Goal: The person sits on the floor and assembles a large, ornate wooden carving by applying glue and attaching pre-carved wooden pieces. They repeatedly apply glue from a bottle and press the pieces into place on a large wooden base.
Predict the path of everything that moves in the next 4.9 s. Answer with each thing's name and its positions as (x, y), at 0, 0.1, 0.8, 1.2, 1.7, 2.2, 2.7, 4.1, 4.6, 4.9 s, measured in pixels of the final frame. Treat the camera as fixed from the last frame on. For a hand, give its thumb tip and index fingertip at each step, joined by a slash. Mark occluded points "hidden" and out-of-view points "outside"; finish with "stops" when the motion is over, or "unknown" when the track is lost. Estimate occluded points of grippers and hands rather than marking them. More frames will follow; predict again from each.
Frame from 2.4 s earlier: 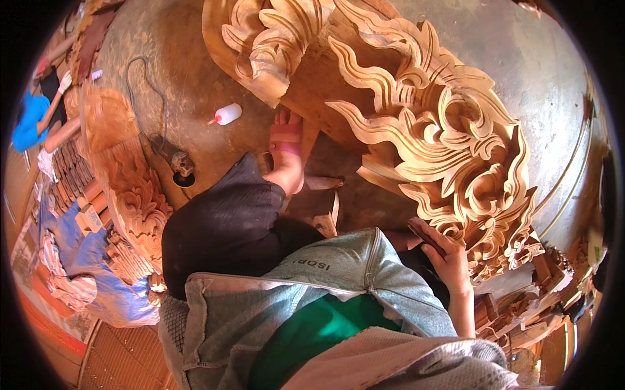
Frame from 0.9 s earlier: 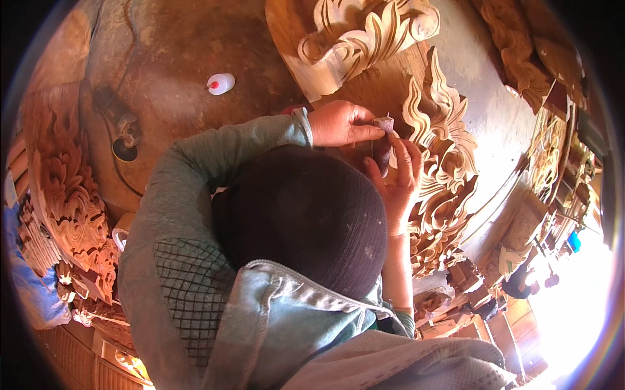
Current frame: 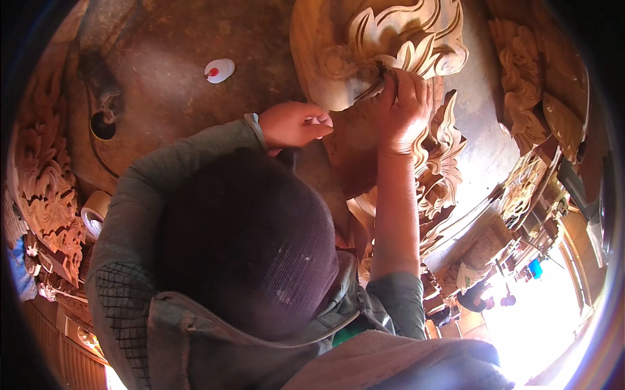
folded dark brown sandpaper: (387, 78) (390, 83) (386, 79) (423, 64) (382, 98) (393, 91) (430, 64) (387, 39) (387, 29) (346, 58)
right hand: (386, 77)/(390, 70) (384, 79)/(388, 72) (381, 79)/(385, 71) (413, 63)/(416, 61) (381, 95)/(384, 92) (387, 90)/(391, 85) (425, 59)/(428, 58) (375, 34)/(381, 29) (374, 30)/(375, 23) (363, 45)/(361, 39)

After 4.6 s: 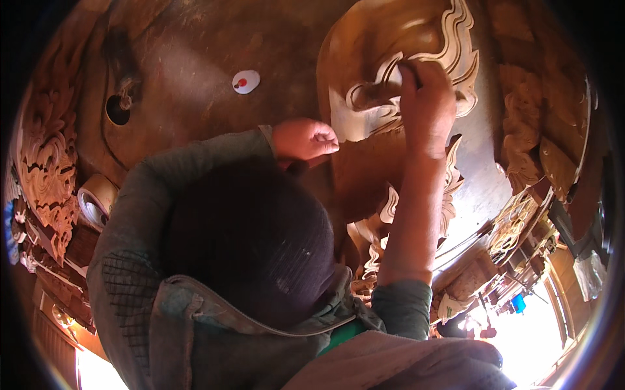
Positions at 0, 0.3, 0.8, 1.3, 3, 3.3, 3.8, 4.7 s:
folded dark brown sandpaper: (409, 72) (368, 93) (391, 84) (402, 71) (417, 214) (417, 211) (432, 175) (415, 197)
left hand: (335, 149)/(334, 145) (336, 151)/(334, 146) (336, 150)/(334, 146) (335, 153)/(332, 148) (328, 160)/(326, 156) stops
right hand: (398, 72)/(399, 65) (385, 83)/(385, 78) (389, 76)/(391, 68) (394, 72)/(394, 64) (415, 209)/(419, 206) (422, 205)/(421, 197) (427, 170)/(432, 168) (414, 193)/(418, 191)

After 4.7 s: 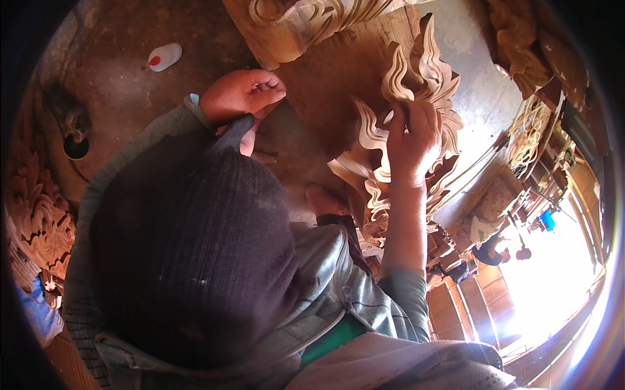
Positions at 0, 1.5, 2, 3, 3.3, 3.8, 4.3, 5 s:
folded dark brown sandpaper: (402, 111) (418, 103) (376, 127) (388, 142) (398, 165) stops
left hand: (279, 93)/(279, 95) (274, 95)/(276, 91) (274, 96)/(276, 92) (275, 96)/(272, 92) (275, 96)/(274, 92) (285, 98)/(289, 92) outside (272, 74)/(270, 56)
right hand: (400, 106)/(403, 103) (414, 102)/(417, 101) (375, 128)/(376, 119) (390, 145)/(396, 139) (394, 158)/(399, 153) (393, 157)/(395, 153) (388, 166)/(397, 159) (393, 160)/(399, 156)

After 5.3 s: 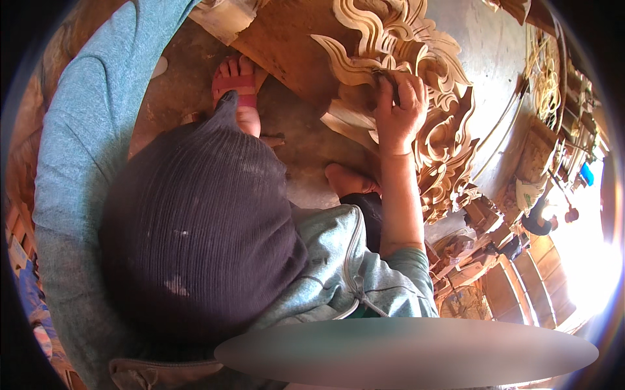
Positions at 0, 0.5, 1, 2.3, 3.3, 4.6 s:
folded dark brown sandpaper: (388, 83) (393, 96) (399, 109) (402, 114) (394, 98) (371, 71)
left hand: (255, 60)/(246, 45) (253, 61)/(245, 48) (251, 64)/(244, 52) (248, 69)/(244, 59) (250, 63)/(246, 53) outside
right hand: (387, 85)/(392, 77) (392, 93)/(396, 86) (393, 103)/(397, 96) (399, 111)/(402, 100) (388, 92)/(390, 86) (375, 77)/(371, 67)

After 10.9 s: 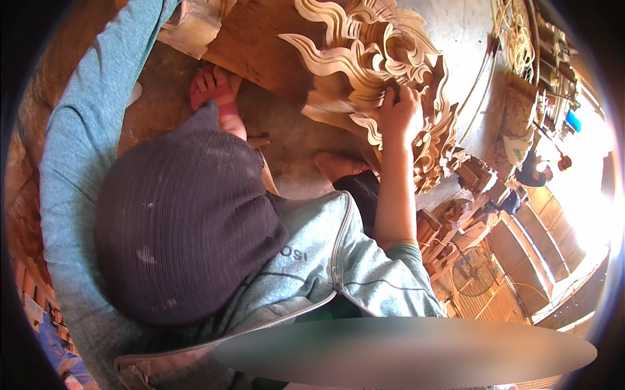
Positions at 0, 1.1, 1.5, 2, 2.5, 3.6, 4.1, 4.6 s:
folded dark brown sandpaper: (393, 91) (383, 93) (370, 78) (381, 82) (349, 79) (397, 100) (368, 138) (388, 85)
right hand: (389, 90)/(396, 88) (377, 88)/(379, 82) (357, 73)/(362, 66) (375, 84)/(371, 76) (340, 77)/(341, 69) (400, 92)/(407, 90) (379, 131)/(375, 118) (420, 110)/(405, 101)

